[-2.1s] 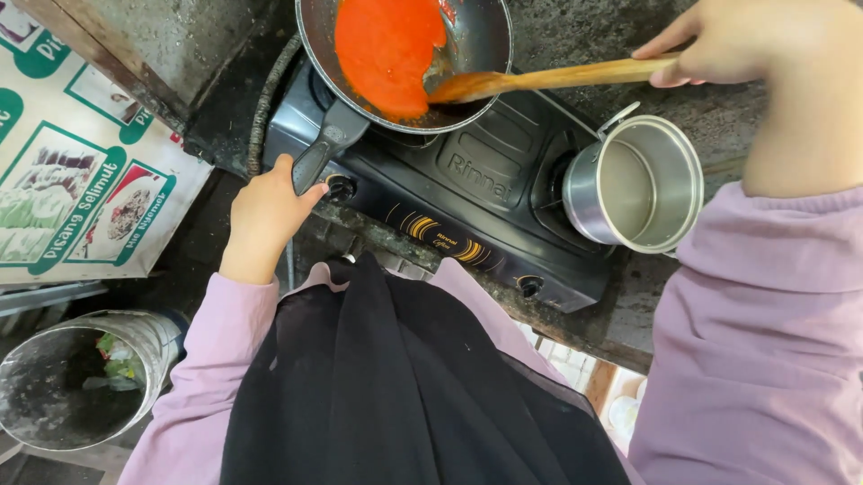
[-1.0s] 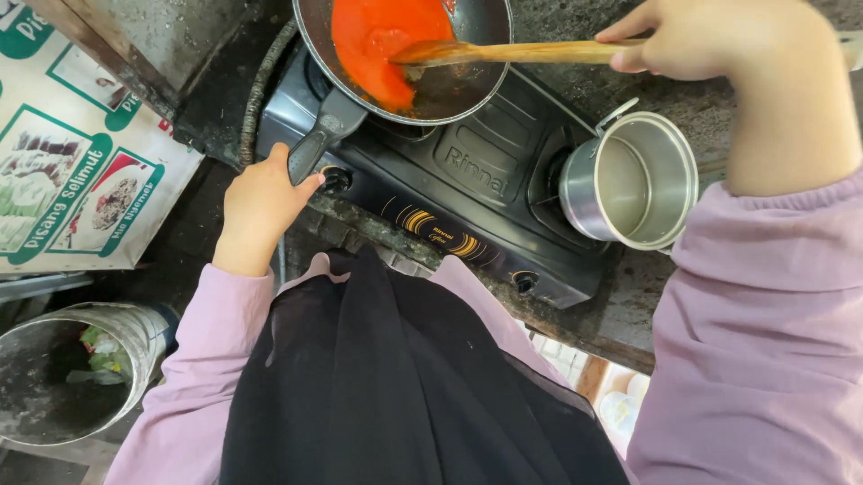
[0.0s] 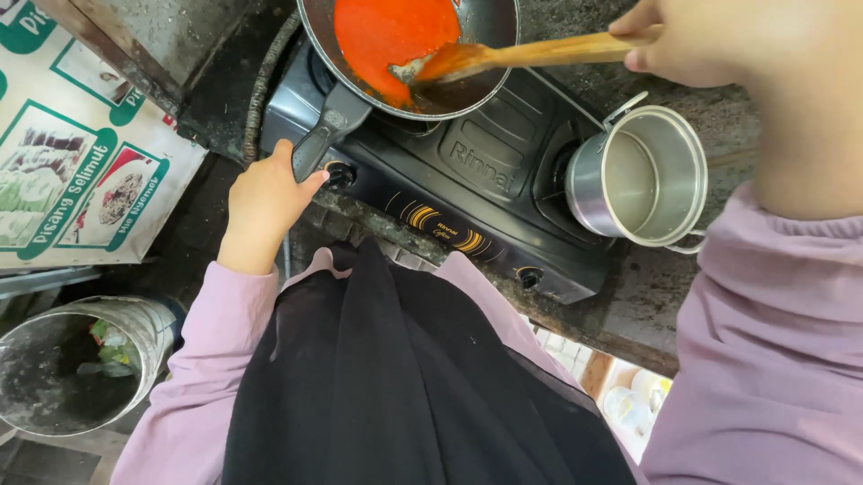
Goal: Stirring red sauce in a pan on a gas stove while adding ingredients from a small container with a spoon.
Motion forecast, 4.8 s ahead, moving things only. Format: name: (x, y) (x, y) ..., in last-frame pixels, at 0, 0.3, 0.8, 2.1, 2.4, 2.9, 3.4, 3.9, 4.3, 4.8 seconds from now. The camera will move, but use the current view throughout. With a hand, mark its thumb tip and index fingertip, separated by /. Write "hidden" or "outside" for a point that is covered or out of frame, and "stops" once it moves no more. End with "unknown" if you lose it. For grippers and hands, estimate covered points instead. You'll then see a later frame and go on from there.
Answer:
long wooden spoon: (593, 48) (586, 50) (575, 43) (553, 15) (560, 38) (560, 111) (535, 93) (552, 130) (532, 134) (539, 131)
left hand: (325, 172)/(287, 169) (324, 171)/(288, 169) (323, 174)/(287, 170) (322, 174)/(286, 167) (324, 174)/(289, 168) (319, 172)/(284, 161) (319, 173)/(285, 166) (320, 175)/(283, 172) (320, 180)/(285, 174) (314, 188)/(285, 172)
right hand: (630, 59)/(621, 27) (587, 66)/(568, 37) (582, 67)/(565, 31) (575, 44)/(534, 15) (575, 63)/(572, 37) (576, 127)/(574, 120) (554, 122)/(556, 101) (579, 142)/(565, 125) (556, 149)/(549, 127) (560, 146)/(548, 123)

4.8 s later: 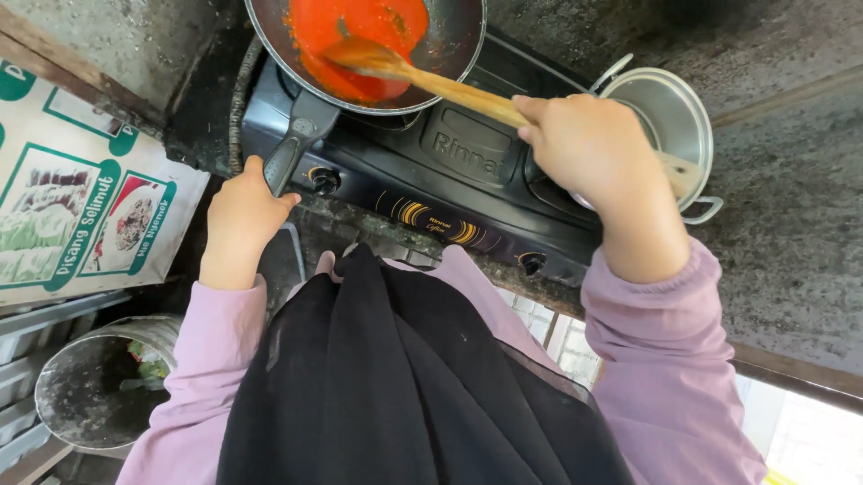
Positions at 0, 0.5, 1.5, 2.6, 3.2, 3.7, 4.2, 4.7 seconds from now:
long wooden spoon: (510, 112) (513, 102) (464, 106) (581, 31) (572, 28) (591, 41) (567, 45) (559, 54)
right hand: (531, 125)/(519, 102) (529, 119)/(521, 101) (489, 131)/(484, 105) (630, 37)/(624, 17) (616, 34)/(610, 13) (663, 36)/(647, 13) (621, 46)/(616, 19) (608, 58)/(598, 32)

